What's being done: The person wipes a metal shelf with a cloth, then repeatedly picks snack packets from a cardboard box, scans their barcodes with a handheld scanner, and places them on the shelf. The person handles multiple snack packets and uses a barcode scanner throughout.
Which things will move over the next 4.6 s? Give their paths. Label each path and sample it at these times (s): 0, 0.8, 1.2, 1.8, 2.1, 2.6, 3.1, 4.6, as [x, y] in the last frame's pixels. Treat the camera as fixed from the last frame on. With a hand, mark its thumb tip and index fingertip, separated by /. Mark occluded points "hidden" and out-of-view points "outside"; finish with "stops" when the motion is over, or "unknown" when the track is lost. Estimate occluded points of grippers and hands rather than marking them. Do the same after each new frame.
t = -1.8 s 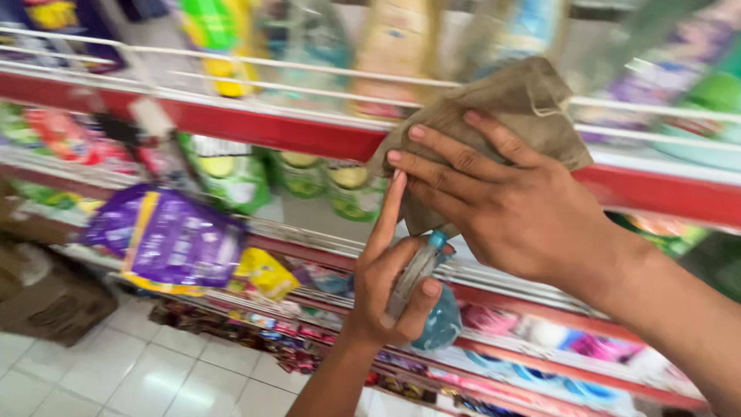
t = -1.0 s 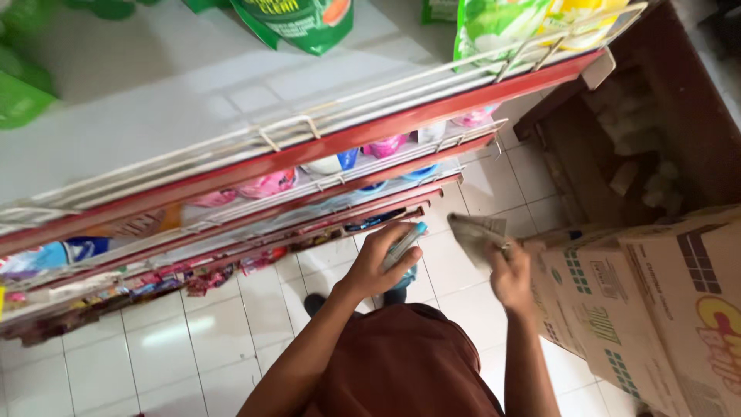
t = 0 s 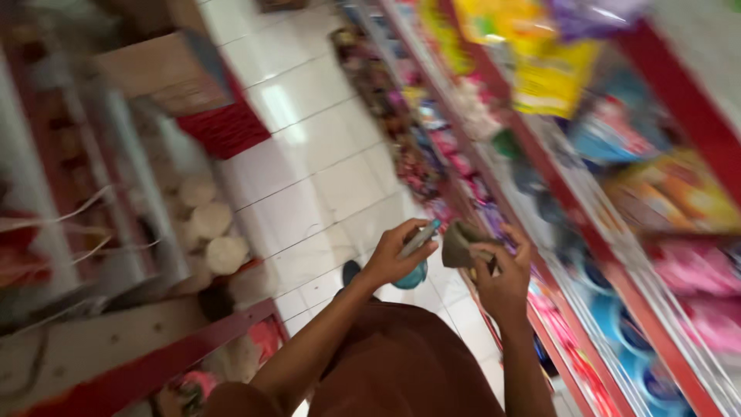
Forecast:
blue spray bottle: [412, 259] [176, 86] [131, 13] outside outside outside outside outside
plain tan cloth: [463, 244] [193, 34] outside outside outside outside outside outside
green checkered cloth: hidden [73, 12] [73, 12] [73, 12] [73, 12] [73, 12] [73, 12] outside
left hand: [436, 245]/[432, 227] [203, 87]/[185, 82] [155, 19]/[142, 18] outside outside outside outside outside
right hand: [475, 257]/[478, 247] [249, 52]/[248, 46] [221, 9]/[221, 4] outside outside outside outside outside

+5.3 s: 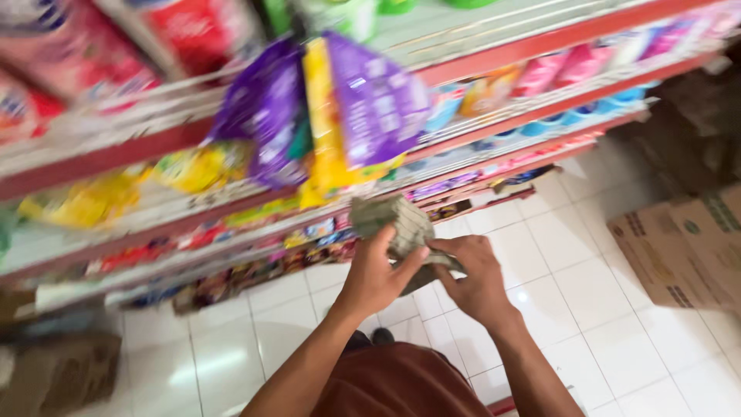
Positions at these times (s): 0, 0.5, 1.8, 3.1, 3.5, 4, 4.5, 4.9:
green checkered cloth: [399, 232] [530, 141] outside outside outside outside outside outside
left hand: [424, 252]/[416, 234] [564, 49]/[568, 24] outside outside outside outside outside outside
right hand: [429, 265]/[432, 239] [544, 116]/[577, 79] outside outside outside outside outside outside

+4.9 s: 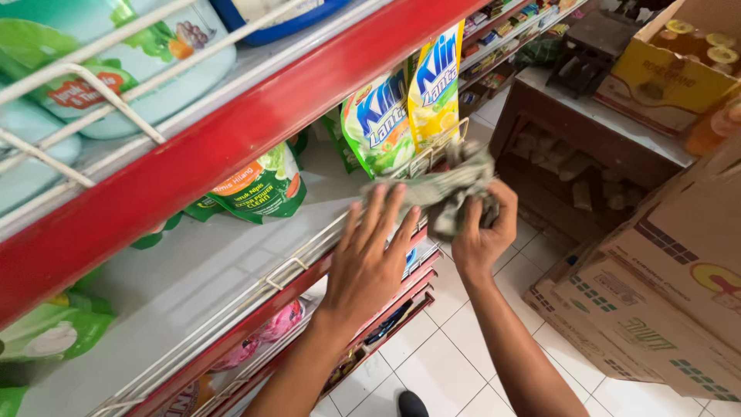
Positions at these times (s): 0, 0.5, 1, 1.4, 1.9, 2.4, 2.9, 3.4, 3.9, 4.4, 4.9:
green checkered cloth: [449, 189] [440, 171] [412, 195] [273, 284] [128, 387] outside outside outside [277, 369] [395, 262] [417, 243]
left hand: [404, 244]/[413, 206] [378, 246]/[381, 196] [339, 300]/[333, 257] [233, 385]/[220, 357] outside outside outside outside [296, 407]/[257, 387] [356, 356]/[331, 324] [385, 348]/[370, 308]
right hand: [476, 192]/[486, 181] [415, 195]/[439, 161] [385, 230]/[404, 201] [265, 338]/[244, 331] outside outside outside outside [301, 396]/[281, 388] [383, 290]/[375, 283] [406, 263]/[407, 250]

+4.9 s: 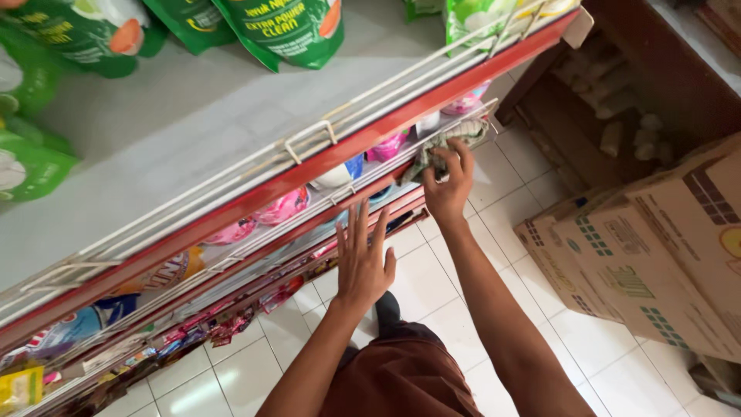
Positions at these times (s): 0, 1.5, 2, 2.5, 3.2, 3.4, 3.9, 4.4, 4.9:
green checkered cloth: [449, 145] outside outside outside outside outside outside outside outside
left hand: [390, 251]/[383, 208] outside outside outside outside outside outside outside outside
right hand: [429, 167]/[435, 152] outside outside outside outside outside outside outside outside

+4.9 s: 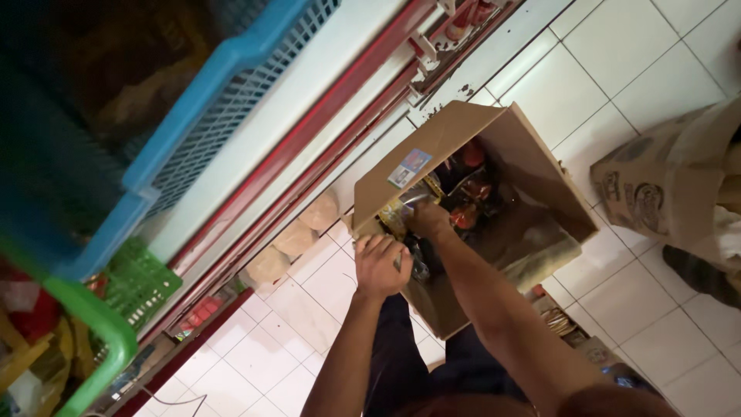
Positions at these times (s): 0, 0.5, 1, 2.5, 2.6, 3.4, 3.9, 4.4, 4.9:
green checkered cloth: [354, 262] [354, 262] [357, 264] [374, 301] [370, 292] [331, 360] [399, 330] [309, 409] [351, 395]
yellow ABC Bali packet: [403, 211] [412, 202] [408, 203] [322, 355] [317, 356] [305, 390] [277, 367] [277, 381] [355, 414]
left hand: [406, 247]/[401, 246] [412, 240]/[408, 238] [415, 244]/[410, 237] [318, 336]/[314, 317] [311, 339]/[307, 319] [311, 356]/[340, 335] [234, 337]/[275, 311] [310, 325]/[328, 304] [330, 326]/[352, 312]
right hand: [405, 214]/[418, 211] [395, 222]/[406, 201] [419, 210]/[421, 210] [379, 321]/[380, 297] [385, 307]/[387, 286] [326, 388]/[330, 357] [414, 350]/[419, 328] outside outside/[357, 400]

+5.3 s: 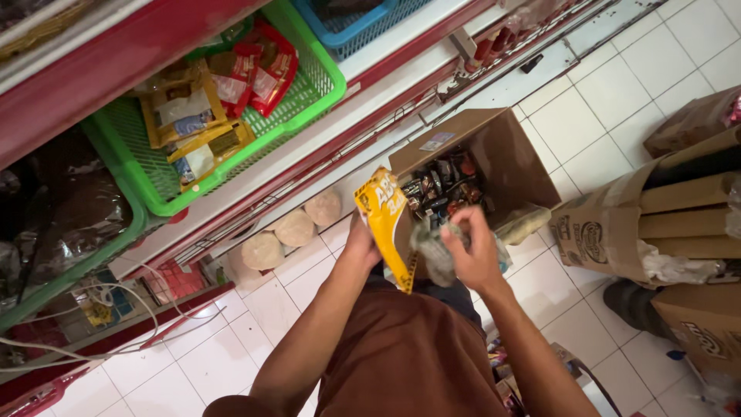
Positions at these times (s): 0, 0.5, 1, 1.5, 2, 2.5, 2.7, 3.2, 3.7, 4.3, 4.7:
green checkered cloth: [438, 249] [457, 249] [489, 253] [549, 237] [570, 182] outside outside outside outside outside [576, 75]
yellow ABC Bali packet: [389, 227] [409, 210] [427, 225] [502, 222] [567, 104] outside outside outside outside outside hidden
left hand: [380, 191]/[392, 184] [373, 191]/[392, 183] [406, 211]/[408, 215] [478, 196]/[480, 186] [551, 103]/[515, 56] outside outside outside outside outside [566, 114]/[547, 43]
right hand: [446, 233]/[453, 224] [434, 212]/[444, 199] [466, 205]/[473, 202] [535, 191]/[534, 194] [559, 154]/[558, 126] outside outside outside outside outside [592, 52]/[603, 13]

